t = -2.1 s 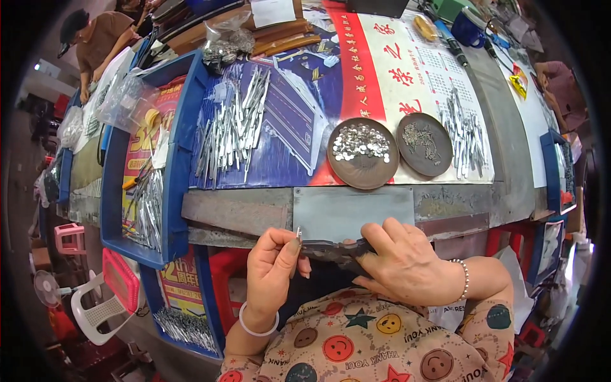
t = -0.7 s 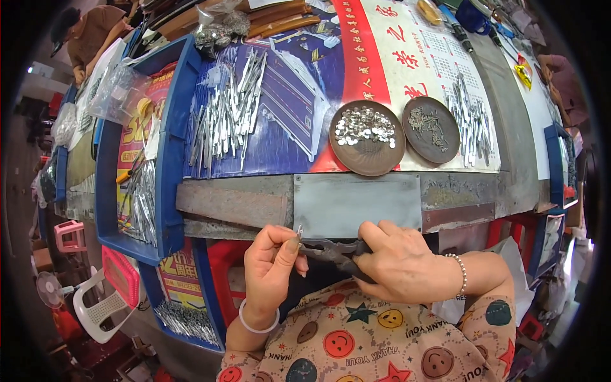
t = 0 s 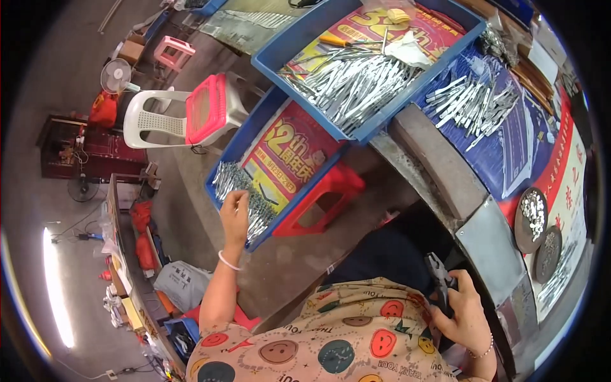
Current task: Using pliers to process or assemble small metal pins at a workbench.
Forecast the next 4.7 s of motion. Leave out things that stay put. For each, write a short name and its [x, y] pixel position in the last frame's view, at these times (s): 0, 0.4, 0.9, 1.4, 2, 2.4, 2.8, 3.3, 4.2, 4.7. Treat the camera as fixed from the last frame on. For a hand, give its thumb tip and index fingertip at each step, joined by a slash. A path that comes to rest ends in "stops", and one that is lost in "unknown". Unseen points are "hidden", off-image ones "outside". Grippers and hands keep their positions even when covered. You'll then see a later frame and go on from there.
dark metal pliers: [441, 280] [433, 290] [443, 304] [445, 296] [433, 300] [464, 294] [495, 267] [507, 287] [473, 265] [469, 265]
slim silver metal pin: hidden hidden hidden hidden [499, 140] [496, 174] [493, 211] [484, 221] [469, 224] [470, 229]
left hand: [248, 198]/[249, 198] [263, 200]/[267, 196] [491, 370]/[482, 372] [479, 146]/[479, 145] [488, 136]/[483, 132] [485, 189]/[497, 166] [488, 214]/[492, 209] [484, 220]/[489, 214] [465, 220]/[465, 224] [467, 227]/[465, 230]
right hand: [433, 313]/[445, 302] [426, 320]/[438, 311] [432, 332]/[444, 328] [440, 321]/[446, 312] [426, 327]/[432, 315] [447, 319]/[454, 315] [475, 291]/[489, 289] [491, 285]/[512, 273] [460, 302]/[479, 281] [460, 300]/[475, 285]

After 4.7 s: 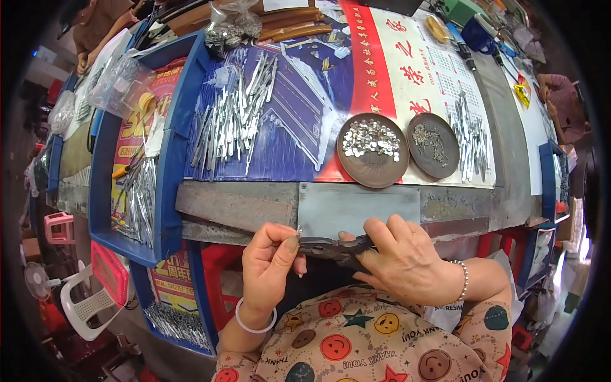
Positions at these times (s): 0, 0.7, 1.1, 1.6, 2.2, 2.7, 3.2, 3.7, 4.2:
dark metal pliers: [345, 246] [337, 254] [335, 254] [332, 253] [338, 274] [335, 284] [321, 289] [317, 296] [325, 293]
slim silver metal pin: [299, 236] [289, 241] [288, 240] [289, 238] [276, 245] [240, 272] hidden hidden hidden
left hand: [291, 240]/[295, 241] [283, 246]/[286, 248] [283, 245]/[286, 248] [283, 243]/[286, 247] [268, 246]/[275, 247] [233, 272]/[241, 276] [174, 310]/[178, 310] [171, 326]/[168, 325] [240, 223]/[235, 218]
right hand: [366, 278]/[368, 255] [357, 293]/[358, 266] [361, 282]/[362, 266] [364, 269]/[365, 262] [356, 317]/[336, 303] [348, 316]/[351, 302] [335, 320]/[333, 307] [331, 324]/[340, 309] [337, 322]/[344, 306]

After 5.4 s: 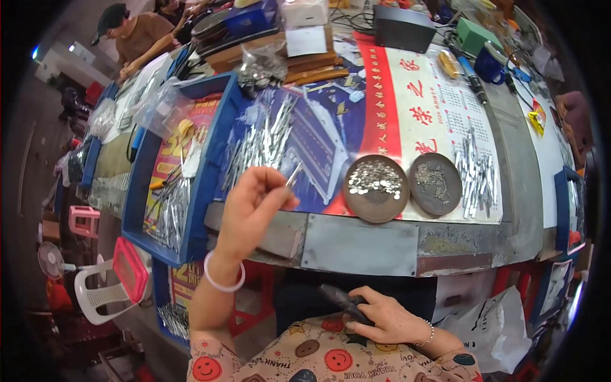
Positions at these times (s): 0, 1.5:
dark metal pliers: [348, 305] [334, 265]
slim silver metal pin: [292, 178] [287, 245]
left hand: [285, 190]/[284, 179] [286, 251]/[288, 244]
right hand: [351, 329]/[355, 317] [337, 293]/[350, 280]

